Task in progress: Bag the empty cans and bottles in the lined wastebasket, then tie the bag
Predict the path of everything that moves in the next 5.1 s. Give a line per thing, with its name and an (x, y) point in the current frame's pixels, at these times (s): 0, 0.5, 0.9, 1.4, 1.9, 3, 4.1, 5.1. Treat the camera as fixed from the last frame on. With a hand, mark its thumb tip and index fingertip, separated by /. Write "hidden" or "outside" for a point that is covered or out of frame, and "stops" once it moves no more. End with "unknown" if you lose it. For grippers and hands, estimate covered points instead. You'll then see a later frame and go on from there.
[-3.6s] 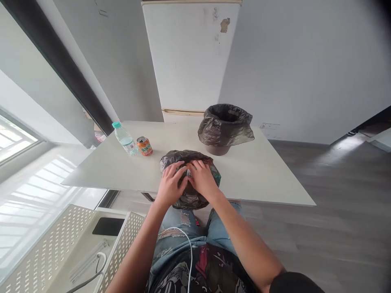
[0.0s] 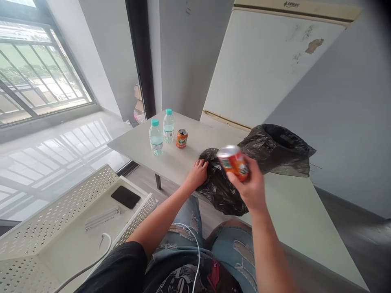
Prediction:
orange soda can: (233, 164) (177, 150) (177, 147) stops
black plastic bag: (220, 186) (228, 180) (224, 181) (218, 182) (216, 195) (247, 214) (252, 214) (267, 193)
small wastebasket with black liner: (276, 151) (276, 151) (276, 151) (276, 151) (276, 151) (276, 151) (251, 128) (242, 128)
right hand: (229, 173)/(238, 159) (174, 154)/(179, 143) (188, 156)/(190, 149) (237, 219)/(231, 216) (260, 188)/(250, 182) (303, 218)/(305, 219) (300, 220)/(300, 216) (306, 189)/(304, 181)

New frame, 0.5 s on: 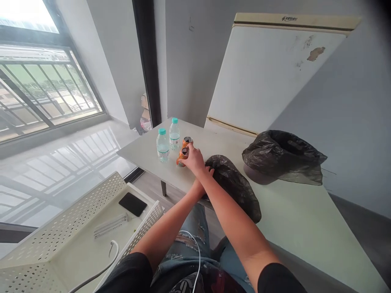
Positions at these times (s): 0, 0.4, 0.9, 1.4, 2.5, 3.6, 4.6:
black plastic bag: (235, 187) (231, 188) (225, 189) (223, 202) (257, 223) (263, 224) (277, 201)
small wastebasket with black liner: (280, 158) (280, 158) (280, 158) (280, 158) (280, 158) (256, 134) (247, 134)
right hand: (180, 161)/(185, 150) (194, 163)/(196, 156) (247, 229)/(240, 225) (269, 196)/(258, 189) (319, 229)/(321, 230) (315, 231)/(315, 227) (320, 197)/(317, 188)

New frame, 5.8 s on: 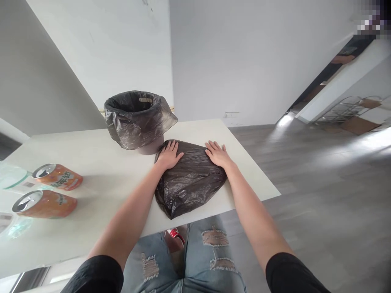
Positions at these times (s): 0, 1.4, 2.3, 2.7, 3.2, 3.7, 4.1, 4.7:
black plastic bag: (189, 177) (189, 177) (187, 170) (187, 172) (189, 180) (189, 179) (190, 179) (188, 176)
left hand: (182, 152)/(177, 143) (181, 150)/(177, 141) (213, 212)/(196, 195) (213, 217)/(196, 196) (195, 158)/(193, 148) (194, 160)/(188, 149) stops
right hand: (206, 149)/(205, 143) (218, 146)/(226, 151) (211, 149)/(222, 153) (211, 149)/(222, 153) (211, 149)/(222, 153) (211, 149)/(223, 154) (213, 149)/(224, 153) (220, 149)/(229, 154)

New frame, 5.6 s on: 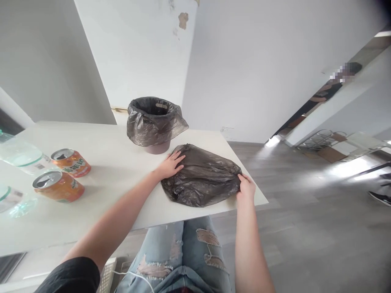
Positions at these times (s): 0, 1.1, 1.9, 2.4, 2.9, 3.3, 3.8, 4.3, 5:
black plastic bag: (202, 176) (207, 175) (188, 172) (187, 180) (189, 174) (188, 175) stops
left hand: (183, 165)/(185, 155) (188, 177)/(194, 171) (180, 160)/(183, 156) (176, 156)/(181, 152) (200, 198)/(210, 190) (200, 206)/(211, 192) (200, 206)/(212, 191) (200, 211)/(213, 197) (202, 214)/(217, 201)

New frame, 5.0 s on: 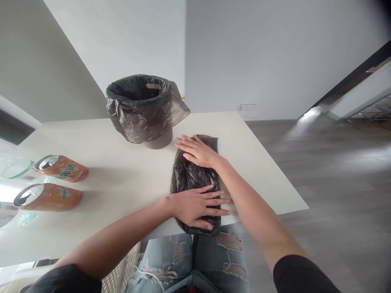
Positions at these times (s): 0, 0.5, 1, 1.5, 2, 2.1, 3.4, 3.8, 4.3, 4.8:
black plastic bag: (196, 181) (195, 182) (195, 179) (196, 179) (198, 164) (198, 163) (188, 171) (194, 175) (192, 173) (188, 174)
left hand: (212, 230)/(233, 213) (213, 227)/(230, 214) (212, 227)/(230, 214) (206, 182)/(210, 171) (202, 175)/(205, 166) (203, 177)/(205, 167) (205, 217)/(198, 209) (187, 184)/(195, 185) (209, 207)/(224, 202) (206, 212)/(224, 201)
right hand: (184, 156)/(173, 146) (173, 176)/(161, 168) (216, 128)/(219, 139) (209, 134)/(211, 135) (221, 123)/(223, 126) (224, 122)/(225, 124) (204, 180)/(193, 176) (202, 176)/(198, 180) (183, 161)/(170, 156) (179, 163)/(169, 155)

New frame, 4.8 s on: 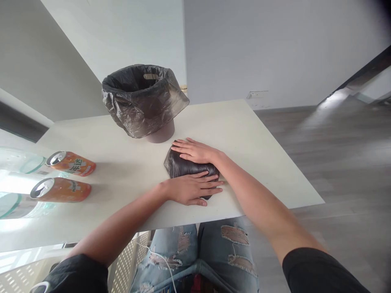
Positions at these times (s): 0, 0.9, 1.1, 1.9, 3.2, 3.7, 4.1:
black plastic bag: (190, 168) (190, 166) (196, 160) (194, 159) (189, 155) (188, 156) (192, 159)
left hand: (209, 205)/(227, 195) (210, 194)/(220, 186) (193, 156)/(195, 150) (198, 163)/(186, 146) (212, 194)/(219, 169) (213, 193)/(220, 170) (205, 171)/(206, 154)
right hand: (181, 156)/(170, 149) (182, 155)/(172, 149) (191, 142)/(186, 134) (187, 148)/(182, 140) (181, 161)/(170, 154) (184, 145)/(174, 136) (191, 142)/(187, 133)

